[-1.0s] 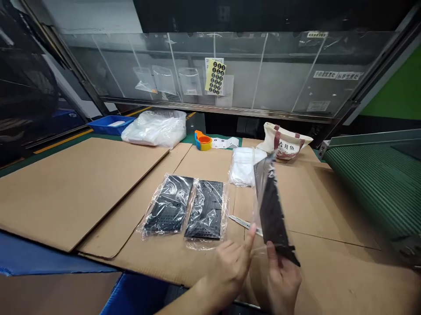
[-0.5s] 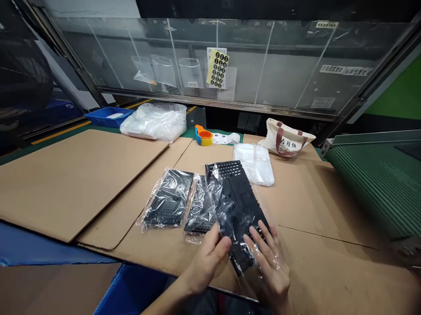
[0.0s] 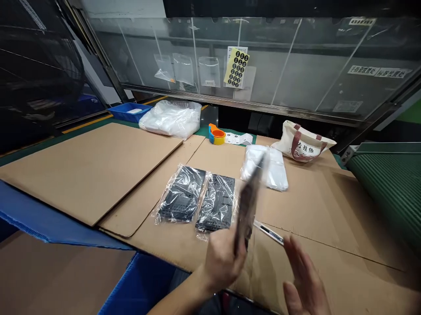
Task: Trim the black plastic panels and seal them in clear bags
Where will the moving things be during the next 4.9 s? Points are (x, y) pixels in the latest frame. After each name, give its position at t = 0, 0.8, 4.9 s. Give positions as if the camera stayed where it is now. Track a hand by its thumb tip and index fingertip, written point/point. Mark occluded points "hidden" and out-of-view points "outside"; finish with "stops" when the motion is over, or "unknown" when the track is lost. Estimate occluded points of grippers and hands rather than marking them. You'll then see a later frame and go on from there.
black plastic panel in clear bag: (249, 206) (249, 225) (217, 202)
white utility knife: (271, 234) hidden (371, 302)
left hand: (244, 241)/(250, 220) (220, 264)/(224, 240) unknown
right hand: (281, 284)/(290, 256) (258, 230)/(255, 225) (373, 298)/(341, 294)

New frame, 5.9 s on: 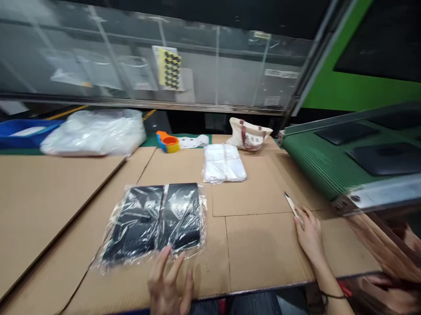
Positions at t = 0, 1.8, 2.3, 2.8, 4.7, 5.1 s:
black plastic panel: (387, 158) (387, 158) (387, 158) (387, 158) hidden (222, 177)
left hand: (183, 268)/(183, 254) outside/(260, 279) (262, 276)/(267, 263) (241, 236)/(254, 224) (250, 227)/(243, 195) (216, 189)/(218, 183)

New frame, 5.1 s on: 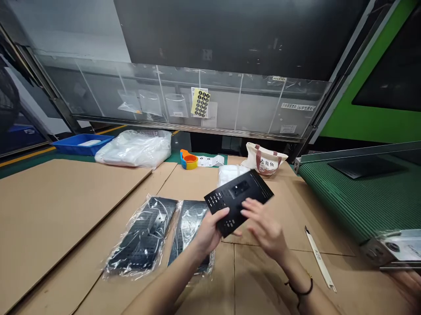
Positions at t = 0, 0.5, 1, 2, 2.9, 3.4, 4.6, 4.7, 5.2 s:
black plastic panel: (239, 199) (246, 220) (242, 215) (241, 207) (247, 207) (248, 206) (248, 206) (247, 207) (240, 204)
left hand: (232, 210)/(233, 205) (208, 234)/(223, 226) (204, 223)/(228, 217) (209, 204)/(209, 199) (217, 221)/(211, 199) (221, 223)/(210, 198) (218, 223)/(209, 200) (218, 223)/(210, 201) (211, 215)/(203, 196)
right hand: (249, 221)/(244, 207) (276, 214)/(269, 215) (280, 213)/(262, 216) (262, 215)/(257, 214) (270, 218)/(285, 201) (269, 216)/(283, 199) (267, 215)/(279, 200) (266, 215)/(278, 199) (251, 226)/(273, 204)

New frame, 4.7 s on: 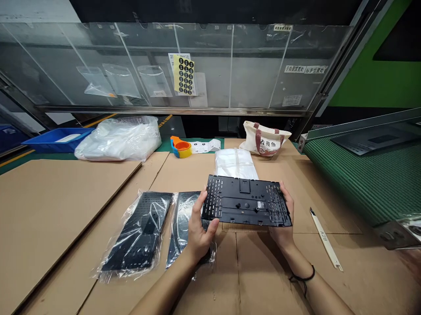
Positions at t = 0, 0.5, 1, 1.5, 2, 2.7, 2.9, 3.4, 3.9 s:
black plastic panel: (247, 201) (236, 201) (230, 205) (251, 181) (278, 174) (272, 179) (273, 178) (269, 176) (263, 186)
left hand: (214, 218)/(203, 195) (205, 210)/(195, 191) (200, 213)/(189, 191) (213, 209)/(205, 191) (239, 199)/(252, 179) (230, 186)/(227, 181) (231, 181)/(228, 177) (235, 179)/(233, 174) (232, 176)/(229, 173)
right hand: (268, 204)/(282, 186) (252, 218)/(276, 192) (262, 211)/(257, 205) (277, 192)/(269, 190) (284, 188)/(282, 188) (279, 189)/(274, 190) (279, 189)/(273, 189) (278, 191)/(271, 187) (273, 200)/(269, 201)

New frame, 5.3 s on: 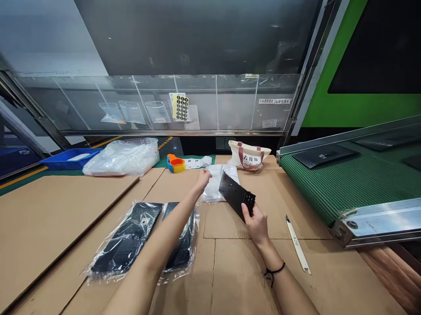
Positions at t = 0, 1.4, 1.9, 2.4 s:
black plastic panel: (237, 195) (232, 238) (231, 238) (221, 246)
clear plastic bag: (216, 182) (226, 222) (228, 235) (226, 238)
left hand: (214, 173)/(211, 171) (236, 231)/(235, 216) (241, 267)/(242, 241) outside/(219, 244)
right hand: (244, 205)/(243, 203) (235, 268)/(240, 259) unknown

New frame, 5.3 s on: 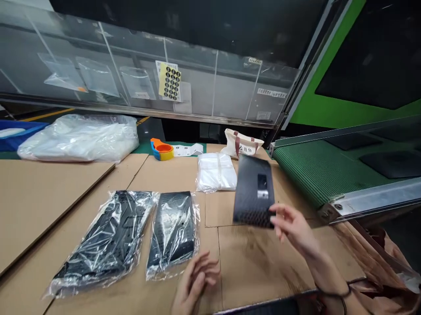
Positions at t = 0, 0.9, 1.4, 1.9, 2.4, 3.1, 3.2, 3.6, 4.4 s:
black plastic panel: (254, 191) (204, 273) (203, 277) (203, 276) (203, 275) (204, 275) (205, 275) (205, 275) (235, 251)
white utility knife: hidden (246, 224) (229, 229) (225, 245) (228, 229) (228, 230) (228, 230) (226, 246) (278, 221)
right hand: (270, 216)/(270, 210) (251, 232)/(242, 224) (240, 233)/(225, 224) (239, 246)/(222, 237) (242, 235)/(226, 226) (243, 236)/(226, 227) (243, 236)/(225, 227) (241, 248)/(223, 239) (276, 224)/(273, 215)

